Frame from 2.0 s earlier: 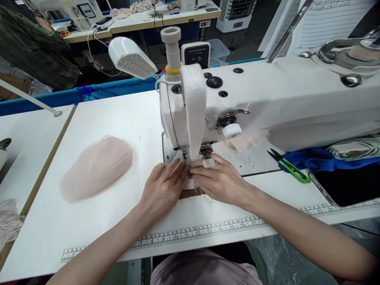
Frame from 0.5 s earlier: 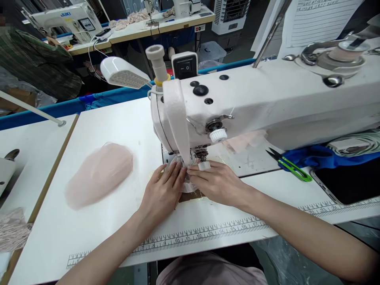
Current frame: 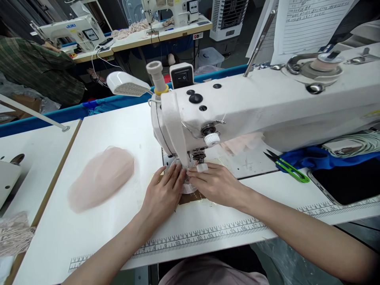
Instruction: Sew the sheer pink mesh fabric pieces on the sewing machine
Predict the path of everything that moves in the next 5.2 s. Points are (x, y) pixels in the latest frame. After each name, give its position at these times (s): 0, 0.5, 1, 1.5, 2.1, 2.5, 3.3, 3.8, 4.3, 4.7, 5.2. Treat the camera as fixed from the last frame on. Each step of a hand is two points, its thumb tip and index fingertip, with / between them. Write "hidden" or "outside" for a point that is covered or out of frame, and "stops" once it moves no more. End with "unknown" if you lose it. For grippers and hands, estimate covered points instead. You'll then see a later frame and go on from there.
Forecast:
sheer pink mesh fabric piece: (187, 180) (188, 181) (187, 180) (187, 180) (185, 177) (185, 173) (184, 172) (183, 167) (185, 166) (184, 164) (178, 177)
left hand: (180, 183)/(187, 170) (181, 184)/(187, 171) (180, 182)/(188, 168) (179, 184)/(189, 173) (179, 183)/(187, 173) (179, 186)/(187, 176) (184, 183)/(184, 172) (184, 177)/(182, 164) (183, 173)/(182, 160) (179, 176)/(179, 167) (167, 173)/(163, 175)
right hand: (197, 178)/(191, 182) (196, 177)/(191, 180) (197, 176)/(191, 180) (196, 176)/(190, 178) (196, 177)/(189, 178) (195, 177)/(189, 177) (195, 176)/(187, 174) (194, 169)/(188, 169) (197, 165)/(195, 165) (200, 162)/(199, 164) (194, 169)/(194, 168)

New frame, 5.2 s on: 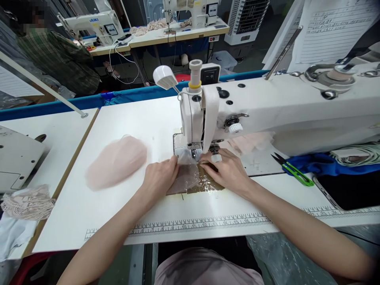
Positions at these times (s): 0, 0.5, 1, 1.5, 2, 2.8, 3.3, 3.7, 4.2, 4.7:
sheer pink mesh fabric piece: (188, 169) (190, 173) (191, 176) (189, 176) (186, 178) (187, 180) (193, 181) (191, 183) (193, 184) (194, 185)
left hand: (178, 163)/(174, 165) (186, 167)/(178, 177) (185, 169)/(176, 179) (183, 172)/(178, 178) (179, 182)/(182, 178) (178, 169)/(178, 179) (182, 174)/(188, 168) (184, 170)/(187, 168) (193, 172)/(194, 173) (191, 169)/(196, 170)
right hand: (204, 162)/(203, 162) (199, 168)/(199, 171) (200, 168)/(199, 169) (201, 172)/(197, 168) (196, 177)/(192, 169) (199, 171)/(198, 166) (199, 171)/(198, 171) (198, 176)/(196, 171) (198, 172)/(197, 172) (198, 173)/(195, 169)

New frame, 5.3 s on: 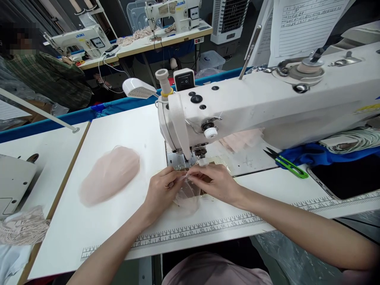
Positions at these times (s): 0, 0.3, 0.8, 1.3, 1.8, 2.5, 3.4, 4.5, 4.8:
sheer pink mesh fabric piece: (186, 192) (186, 194) (188, 201) (188, 203) (186, 180) (188, 176) stops
left hand: (184, 175)/(187, 175) (183, 176)/(183, 179) (189, 186)/(195, 180) (192, 192)/(193, 197) (187, 180)/(184, 166) (187, 180)/(195, 171) (186, 177)/(192, 167) (185, 176)/(190, 167) (186, 176)/(189, 167)
right hand: (190, 177)/(186, 176) (190, 179)/(186, 177) (195, 189)/(195, 192) (197, 190)/(195, 192) (192, 169)/(190, 172) (198, 168)/(192, 169) (200, 167)/(196, 169) (200, 167)/(196, 167) (200, 166)/(196, 166)

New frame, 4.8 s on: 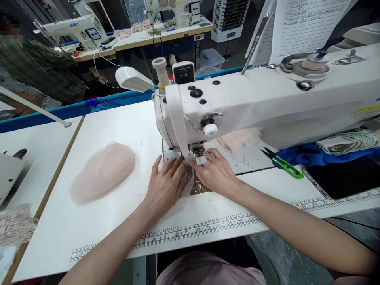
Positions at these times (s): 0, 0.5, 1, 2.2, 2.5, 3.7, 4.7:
sheer pink mesh fabric piece: (187, 173) (187, 175) (186, 173) (185, 168) (185, 164) (188, 174) (185, 168)
left hand: (183, 174)/(187, 165) (183, 177)/(187, 170) (173, 177)/(180, 183) (172, 167)/(183, 168) (180, 167)/(184, 166) (181, 181)/(190, 174) (179, 175)/(189, 167)
right hand: (198, 165)/(193, 165) (197, 168)/(190, 168) (195, 170)/(192, 173) (197, 166)/(189, 169) (194, 161)/(189, 164) (196, 171)/(194, 177) (192, 166)/(188, 167)

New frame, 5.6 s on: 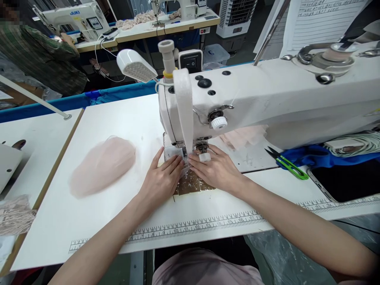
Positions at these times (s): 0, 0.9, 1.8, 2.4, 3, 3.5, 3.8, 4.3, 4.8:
sheer pink mesh fabric piece: (185, 163) (184, 160) (181, 174) (185, 169) stops
left hand: (178, 171)/(189, 163) (179, 165)/(186, 159) (172, 163)/(183, 158) (169, 161)/(181, 159) (175, 167)/(187, 161) (175, 171)/(187, 161) (175, 171)/(188, 161) (176, 171)/(187, 160) (178, 170)/(188, 158)
right hand: (193, 165)/(188, 162) (191, 162)/(190, 160) (193, 171)/(185, 170) (188, 171)/(190, 168) (194, 162)/(191, 155) (194, 160)/(190, 156) (194, 160)/(191, 156) (194, 161)/(191, 154) (190, 177)/(190, 165)

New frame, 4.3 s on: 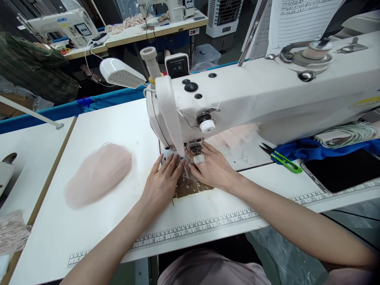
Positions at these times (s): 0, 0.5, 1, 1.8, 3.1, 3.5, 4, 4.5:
left hand: (173, 174)/(183, 162) (175, 173)/(184, 160) (177, 167)/(182, 164) (177, 172)/(184, 163) stops
right hand: (190, 163)/(187, 156) (187, 179)/(186, 167) (193, 170)/(185, 164) (188, 171)/(186, 174) (192, 171)/(188, 177) (192, 168)/(189, 175) (192, 165)/(189, 172) (189, 171)/(184, 169)

